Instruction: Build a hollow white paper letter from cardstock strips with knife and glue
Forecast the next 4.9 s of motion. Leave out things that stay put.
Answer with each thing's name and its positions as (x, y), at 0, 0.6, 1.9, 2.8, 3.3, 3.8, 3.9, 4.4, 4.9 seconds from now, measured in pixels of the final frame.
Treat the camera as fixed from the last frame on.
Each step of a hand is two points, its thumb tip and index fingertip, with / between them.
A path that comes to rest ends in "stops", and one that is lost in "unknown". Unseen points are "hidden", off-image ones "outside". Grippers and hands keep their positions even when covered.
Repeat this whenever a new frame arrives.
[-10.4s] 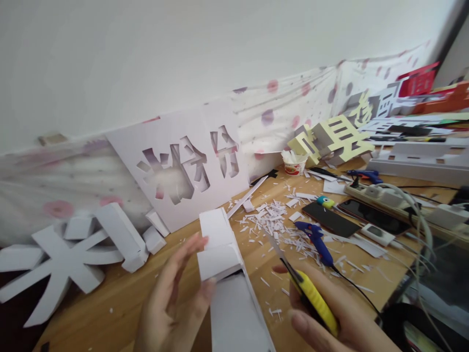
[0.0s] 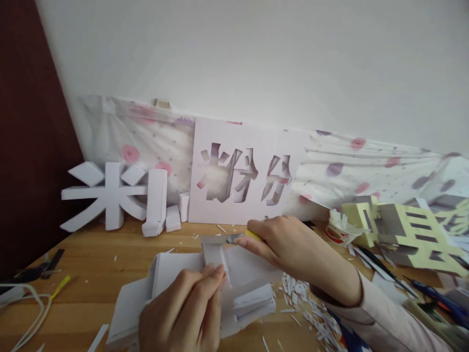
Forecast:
yellow utility knife: (248, 236) (245, 233) (248, 237) (246, 237) (247, 235) (248, 218) (250, 228) (251, 219) (269, 248)
hollow white paper letter: (199, 290) (201, 289) (203, 291) (202, 293) (205, 293) (205, 287) (205, 288) (206, 289) (225, 299)
left hand: (211, 277)/(223, 273) (211, 270)/(220, 269) (207, 270)/(218, 274) (207, 270)/(217, 276) (206, 270)/(216, 276) (207, 270)/(216, 277) (206, 270)/(216, 278) (206, 270)/(215, 279) (205, 256)/(205, 252)
right hand: (234, 233)/(260, 243) (230, 236)/(255, 242) (233, 237)/(255, 248) (234, 237)/(255, 243) (230, 239)/(256, 246) (237, 215)/(261, 232) (234, 224)/(259, 237) (238, 218)/(256, 233) (251, 250)/(260, 267)

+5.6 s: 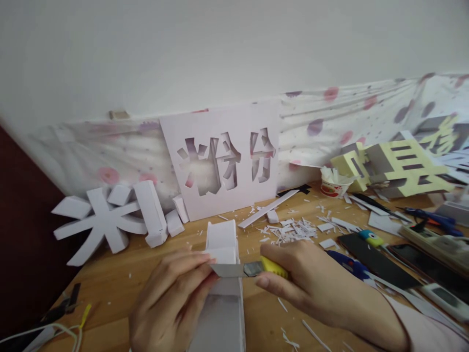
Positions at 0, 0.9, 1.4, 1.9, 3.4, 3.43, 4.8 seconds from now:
yellow utility knife: (267, 267) (273, 250) (269, 267) (275, 254) (284, 267) (284, 270) (325, 285)
hollow white paper letter: (221, 291) (224, 293) (225, 292) (225, 292) (231, 287) (230, 290) (234, 286)
left hand: (203, 271)/(215, 266) (202, 267)/(216, 268) (198, 269)/(215, 270) (203, 265)/(217, 266) (230, 285)/(237, 285) (233, 285)/(241, 284) (255, 310)/(272, 320)
right hand: (246, 277)/(277, 281) (257, 250)/(285, 263) (248, 278)/(282, 281) (255, 253)/(284, 264) (266, 269)/(293, 277) (267, 273)/(293, 278) (312, 280)/(334, 289)

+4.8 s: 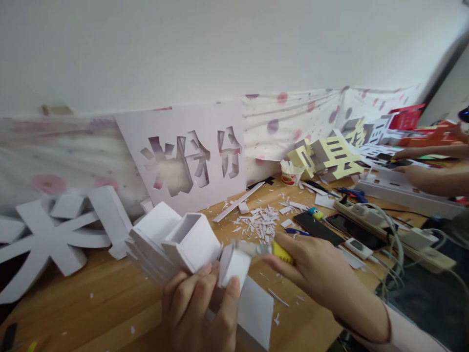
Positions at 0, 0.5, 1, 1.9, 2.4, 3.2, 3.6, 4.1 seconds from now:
yellow utility knife: (276, 251) (272, 273) (269, 276) (283, 254) (279, 251) (275, 241) (276, 246) (267, 250)
left hand: (222, 285)/(234, 286) (222, 275)/(227, 279) (228, 275)/(232, 279) (231, 274)/(240, 271) (223, 276)/(229, 279) (224, 281)/(233, 289) (219, 278)/(225, 284) (221, 282)/(227, 287)
right hand: (265, 248)/(284, 253) (251, 274)/(281, 288) (248, 281)/(274, 286) (266, 263)/(289, 258) (261, 253)/(289, 263) (264, 240)/(284, 243) (258, 248)/(285, 260) (253, 249)/(273, 250)

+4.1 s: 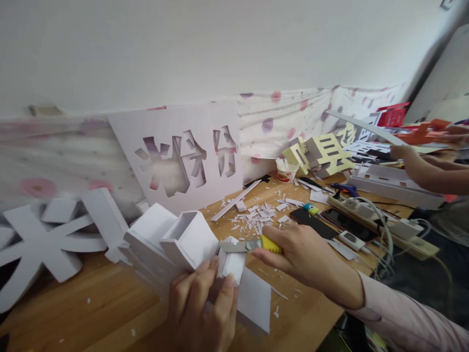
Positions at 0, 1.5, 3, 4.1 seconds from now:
yellow utility knife: (265, 244) (274, 246) (238, 252) (230, 255)
left hand: (221, 278)/(227, 282) (194, 258)/(192, 239) (193, 261)/(194, 247) (188, 267)/(188, 253)
right hand: (252, 244)/(271, 245) (267, 248)/(277, 254) (221, 255)/(242, 262) (218, 256)/(238, 266)

